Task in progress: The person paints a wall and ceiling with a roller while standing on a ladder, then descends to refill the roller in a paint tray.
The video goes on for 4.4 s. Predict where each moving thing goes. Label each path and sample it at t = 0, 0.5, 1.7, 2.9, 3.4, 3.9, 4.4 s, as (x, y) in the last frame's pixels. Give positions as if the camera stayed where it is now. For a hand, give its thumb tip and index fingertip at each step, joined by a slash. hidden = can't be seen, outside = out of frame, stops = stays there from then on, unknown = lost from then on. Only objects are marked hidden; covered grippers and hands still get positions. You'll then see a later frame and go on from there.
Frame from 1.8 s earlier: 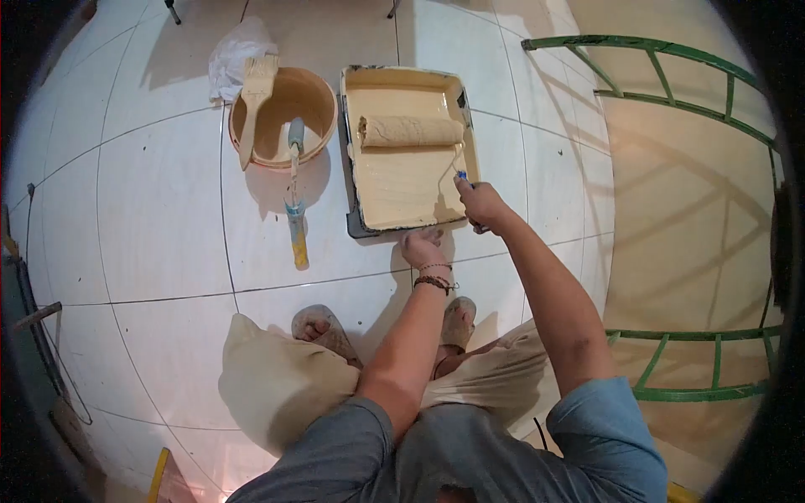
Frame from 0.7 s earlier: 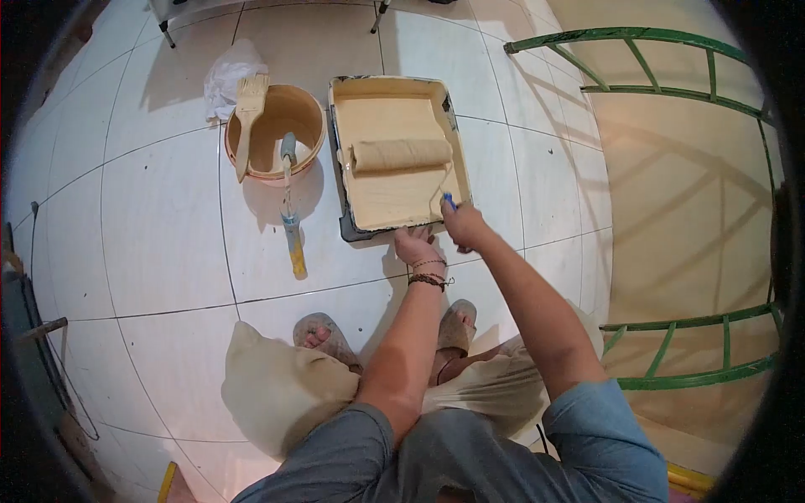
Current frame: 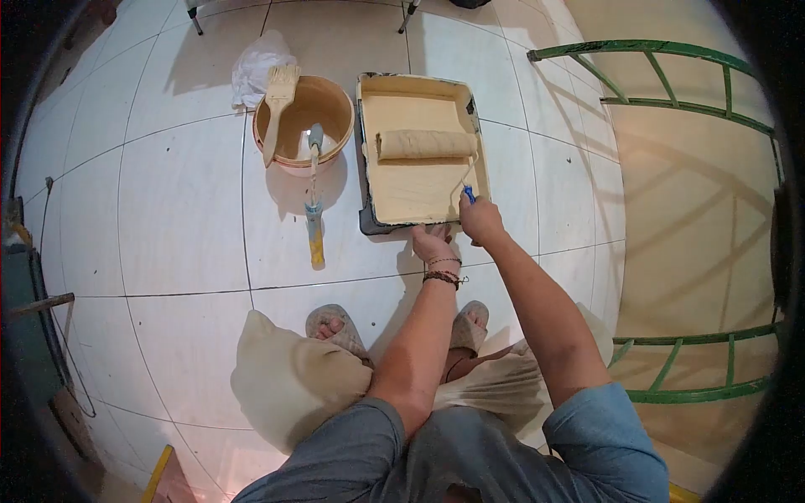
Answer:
large paint roller with blue handle: (428, 145) (437, 176) (428, 162) (439, 161) (435, 128) (433, 128) (424, 156)
right hand: (462, 196)/(472, 208) (481, 224)/(490, 245) (465, 213)/(476, 230) (486, 206)/(497, 224) (481, 178)/(490, 197) (475, 179)/(486, 200) (468, 205)/(478, 220)

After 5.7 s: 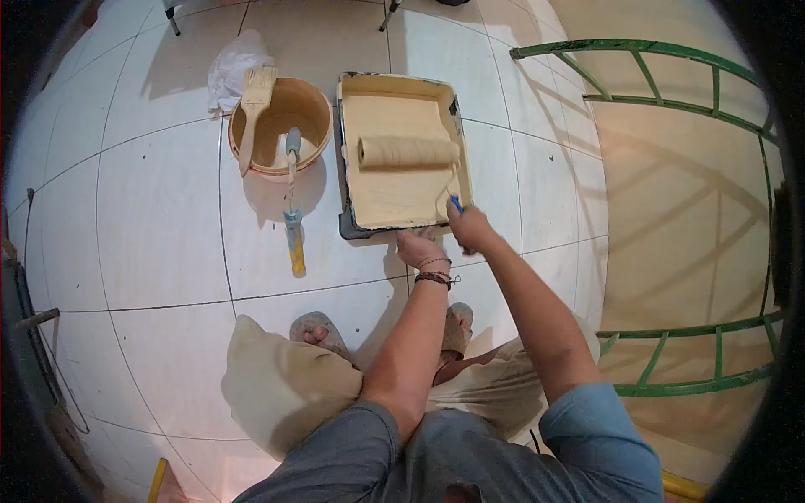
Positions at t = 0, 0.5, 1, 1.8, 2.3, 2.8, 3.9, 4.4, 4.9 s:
large paint roller with blue handle: (409, 152) (408, 150) (407, 138) (399, 148) (401, 178) (403, 172) stops
wide wooden paintbrush: (253, 111) (253, 111) (253, 111) (253, 111) (253, 111) (254, 109) (385, 198) (402, 208) (394, 190)
left hand: (403, 228)/(414, 222) (400, 225)/(411, 220) (402, 229)/(409, 223) (398, 230)/(406, 221) (381, 233)/(391, 230) (360, 234)/(365, 240) (418, 247)/(418, 247) (412, 240)/(414, 242) (429, 242)/(415, 230)
right hand: (448, 203)/(461, 220) (446, 205)/(457, 225) (449, 185)/(454, 207) (441, 202)/(451, 221) (434, 250)/(442, 265) (251, 153)/(245, 141) (405, 193)/(402, 196) (419, 193)/(416, 196) (385, 210)/(392, 201)

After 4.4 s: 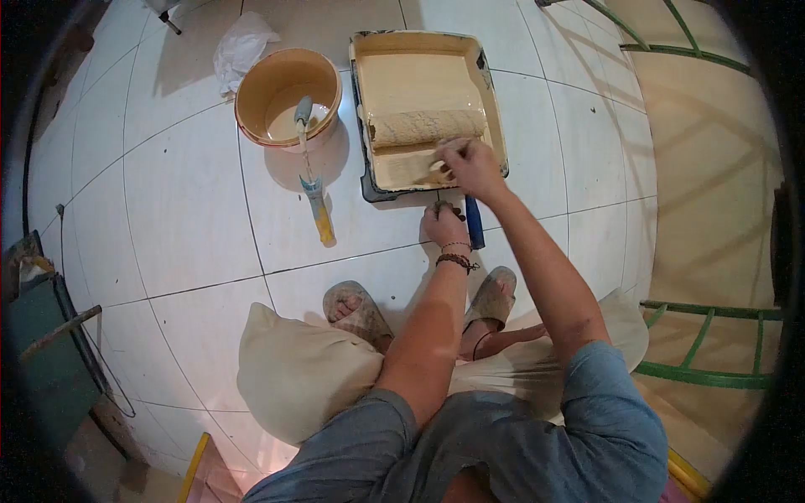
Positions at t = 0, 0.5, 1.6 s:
wide wooden paintbrush: (430, 167) (420, 149) (496, 166)
left hand: (445, 201)/(446, 203) (464, 202)/(448, 190) (451, 208)/(454, 218)
right hand: (443, 150)/(440, 154) (407, 171)/(414, 160) (522, 155)/(516, 157)

